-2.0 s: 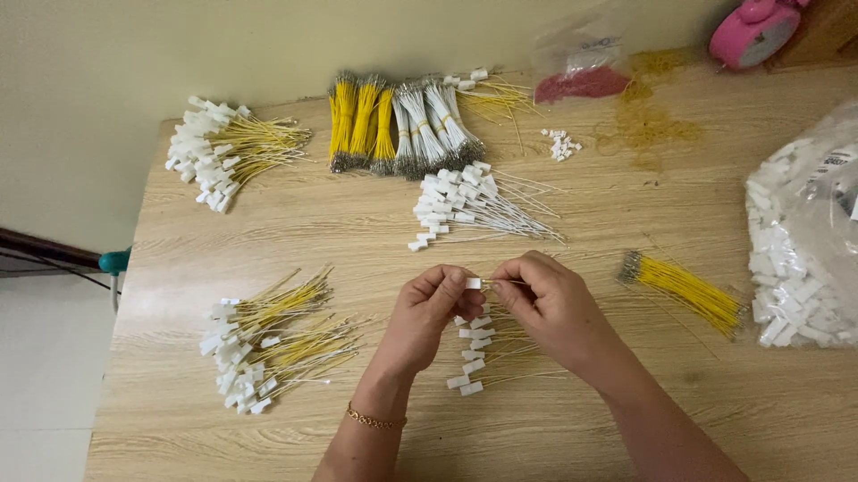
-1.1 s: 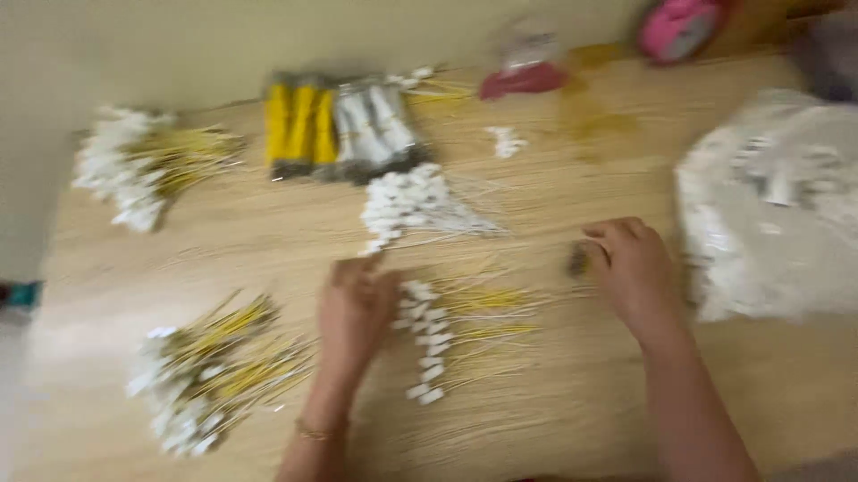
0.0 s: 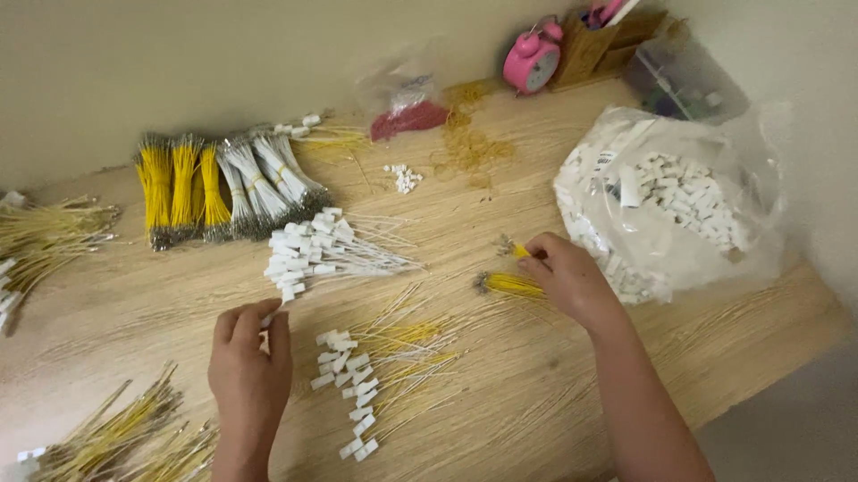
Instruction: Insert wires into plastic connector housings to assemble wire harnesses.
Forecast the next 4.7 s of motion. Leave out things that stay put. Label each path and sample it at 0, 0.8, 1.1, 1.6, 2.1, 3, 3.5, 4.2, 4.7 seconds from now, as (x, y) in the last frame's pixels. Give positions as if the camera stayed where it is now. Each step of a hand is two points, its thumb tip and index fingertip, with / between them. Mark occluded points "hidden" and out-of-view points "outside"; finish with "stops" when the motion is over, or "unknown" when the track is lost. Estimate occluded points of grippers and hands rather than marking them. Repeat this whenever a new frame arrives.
small bunch of yellow wires: (517, 250) (514, 230) (400, 274) (365, 305) (360, 314) (358, 324) (384, 304) (388, 295) (376, 310)
white connector with wire: (267, 321) (277, 317) (293, 319) (320, 322) (327, 330) (331, 334) (352, 353) hidden hidden
white connector with wire: hidden hidden hidden hidden (270, 316) (270, 316) (270, 316) (299, 322) (319, 327)
left hand: (280, 316)/(276, 304) (281, 328)/(266, 320) (310, 322)/(302, 307) (300, 328)/(313, 306) (305, 332)/(324, 321) (312, 335)/(327, 327) (344, 345)/(350, 341) (297, 309)/(294, 301) (315, 335)/(317, 319)
right hand: (521, 261)/(530, 257) (505, 244)/(510, 245) (389, 295)/(394, 300) (355, 325)/(353, 318) (350, 335)/(346, 321) (355, 339)/(356, 322) (378, 316)/(392, 333) (374, 314)/(379, 317) (354, 328)/(352, 320)

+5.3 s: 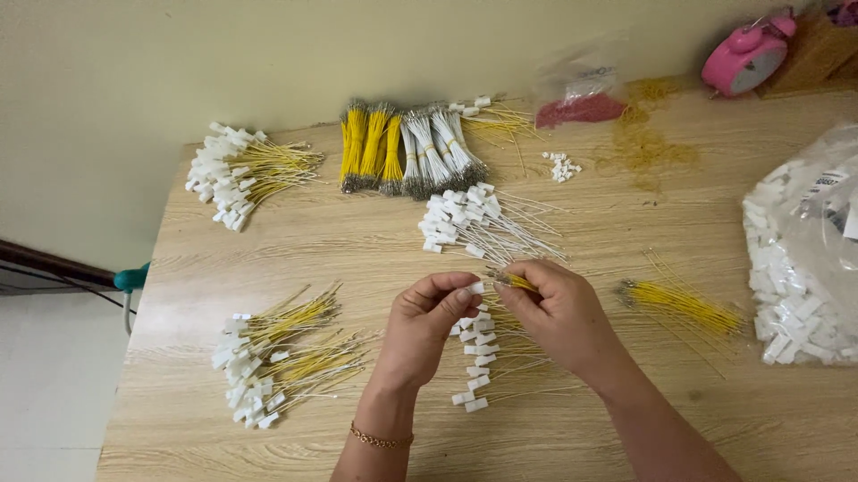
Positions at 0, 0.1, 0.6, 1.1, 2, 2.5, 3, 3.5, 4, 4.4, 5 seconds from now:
small bunch of yellow wires: (515, 281) (511, 285) (507, 288) (504, 292) (535, 269) (524, 282) (522, 286) (510, 292) (540, 298) (514, 310) (565, 260)
white connector with wire: hidden hidden (432, 245) (432, 245) (431, 239) (465, 284) (473, 289) (481, 297) (508, 305) (487, 303) (489, 295)
left hand: (463, 292)/(469, 280) (465, 294)/(472, 281) (467, 299)/(475, 288) (474, 303)/(479, 294) (431, 258)/(426, 247) (460, 290)/(466, 276) (462, 292)/(469, 280) (473, 301)/(480, 291) (491, 306)/(500, 296) (481, 318)/(487, 312) (467, 266)/(468, 254)
right hand: (502, 291)/(502, 279) (498, 295)/(497, 293) (498, 298)/(505, 299) (496, 303)/(496, 303) (522, 280)/(524, 288) (504, 296)/(502, 296) (501, 297)/(505, 297) (499, 301)/(504, 301) (523, 311)/(530, 307) (505, 318)/(521, 319) (557, 265)/(554, 265)

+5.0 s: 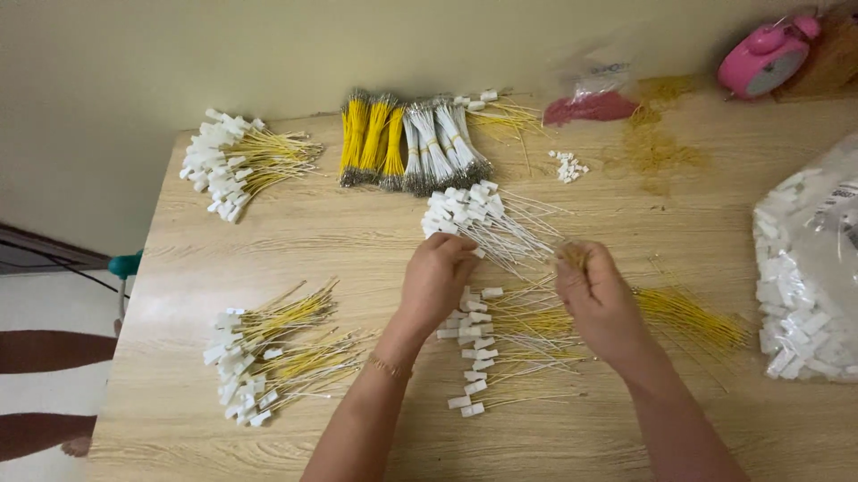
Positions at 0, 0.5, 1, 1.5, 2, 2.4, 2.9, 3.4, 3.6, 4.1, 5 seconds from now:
small bunch of yellow wires: (572, 257) (553, 271) (534, 287) (544, 289) (534, 289) (525, 287) (537, 297) (601, 248) (568, 259) (535, 296) (526, 307)
white connector with wire: (477, 252) (487, 266) (499, 282) (494, 289) (492, 292) (493, 292) (497, 285) (497, 285) (497, 285) hidden hidden
white connector with wire: hidden hidden hidden hidden hidden hidden hidden hidden (460, 225) (477, 291) (480, 302)
left hand: (471, 260)/(472, 248) (475, 260)/(474, 256) (491, 285)/(495, 280) (478, 286)/(488, 280) (480, 290)/(488, 284) (480, 285)/(486, 278) (460, 233)/(456, 228) (462, 211)/(468, 205) (459, 231)/(459, 222) (464, 283)/(485, 282) (463, 287)/(488, 293)
right hand: (564, 262)/(561, 262) (529, 280)/(523, 274) (514, 294)/(512, 287) (524, 294)/(521, 287) (514, 296)/(521, 296) (509, 292)/(517, 300) (524, 305)/(532, 310) (572, 252)/(552, 238) (548, 258)/(544, 260) (505, 300)/(505, 286) (507, 311)/(511, 300)

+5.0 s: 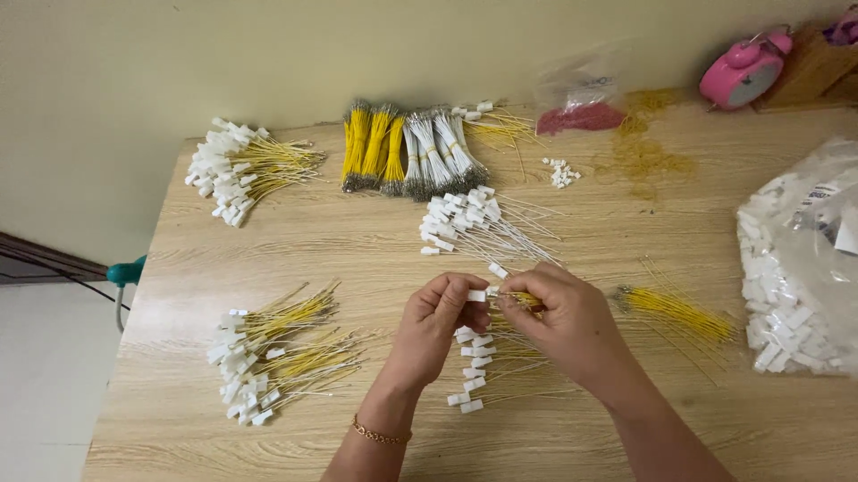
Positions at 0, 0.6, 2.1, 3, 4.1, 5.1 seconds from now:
small bunch of yellow wires: (520, 300) (512, 297) (496, 293) (511, 294) (512, 300) (504, 299)
white connector with wire: (497, 270) (497, 270) (457, 286) (473, 293) (470, 300) (468, 304)
left hand: (459, 281)/(484, 288) (465, 282)/(486, 287) (454, 295)/(455, 283) (472, 301)/(474, 293) (456, 299)/(459, 289) (456, 303)/(458, 293)
right hand: (502, 304)/(506, 293) (499, 301)/(506, 291) (486, 301)/(494, 304) (484, 305)/(482, 301) (491, 312)/(492, 310) (489, 310)/(486, 307)

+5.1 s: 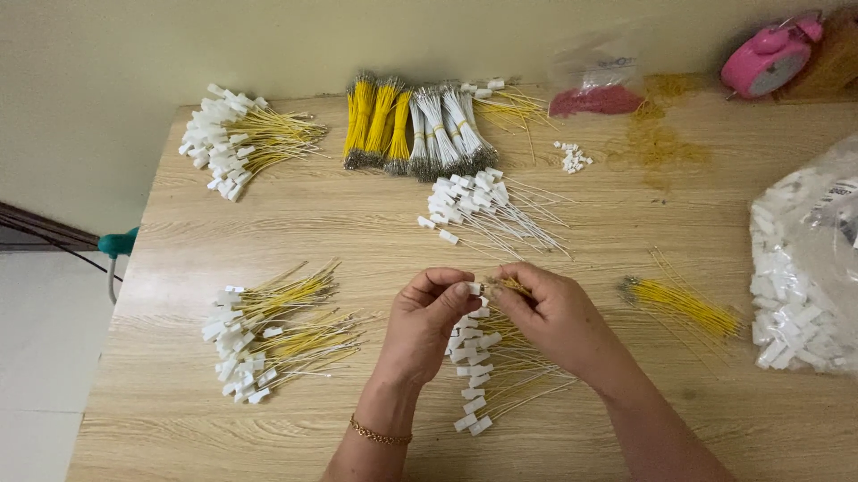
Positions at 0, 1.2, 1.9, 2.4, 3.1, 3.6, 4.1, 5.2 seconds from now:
small bunch of yellow wires: (511, 285) (504, 275) (517, 276) (509, 279) (520, 279) (513, 280) (502, 284) (525, 271)
white connector with wire: (448, 237) (450, 243) (472, 276) (484, 279) (472, 282) (479, 288) (481, 287) hidden
white connector with wire: hidden hidden (466, 234) (466, 234) (466, 234) (466, 234) (466, 234) (485, 266)
left hand: (461, 288)/(463, 278) (450, 248)/(451, 234) (466, 278)/(471, 273) (476, 283)/(483, 281) (460, 271)/(475, 276) (463, 276)/(476, 281) (468, 277)/(481, 281) (481, 278)/(479, 266)
right hand: (494, 296)/(492, 293) (494, 287)/(493, 283) (500, 286)/(501, 286) (499, 289)/(496, 291) (506, 291)/(507, 293) (494, 293)/(502, 298) (489, 293)/(502, 300) (516, 281)/(514, 280)

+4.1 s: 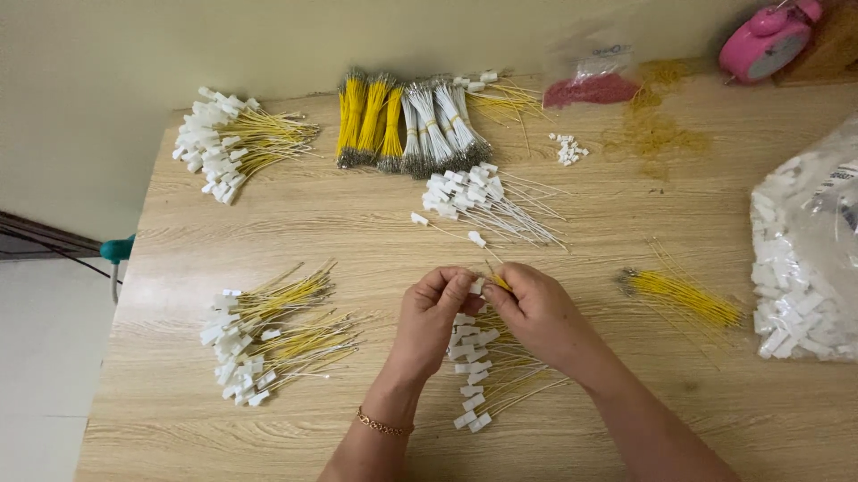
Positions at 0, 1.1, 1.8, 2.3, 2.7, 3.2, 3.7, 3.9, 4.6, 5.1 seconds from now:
small bunch of yellow wires: (499, 281) (522, 268) (526, 274) (524, 278) (523, 278) (518, 277) (504, 276) (502, 279) (504, 265) (503, 278)
white connector with wire: (477, 238) (474, 266) (470, 276) (470, 276) (470, 277) (477, 282) (476, 283) (479, 286) (477, 295) hidden
white connector with wire: (420, 220) (420, 220) (420, 220) (420, 220) (420, 220) (420, 220) (420, 220) (420, 220) (428, 232) (479, 277)
left hand: (465, 276)/(478, 279) (478, 276)/(476, 263) (463, 276)/(467, 267) (459, 277)/(460, 264) (460, 278)/(463, 266) (467, 284)/(471, 272) (466, 287)/(468, 276) (468, 289)/(472, 280) (426, 235)/(423, 230) (476, 285)/(480, 279)
right hand: (486, 290)/(500, 297) (513, 278)/(512, 277) (503, 284)/(503, 283) (502, 287)/(502, 290) (501, 288)/(501, 293) (495, 289)/(496, 291) (491, 287)/(503, 294) (490, 289)/(500, 291) (507, 275)/(507, 268) (501, 289)/(497, 287)

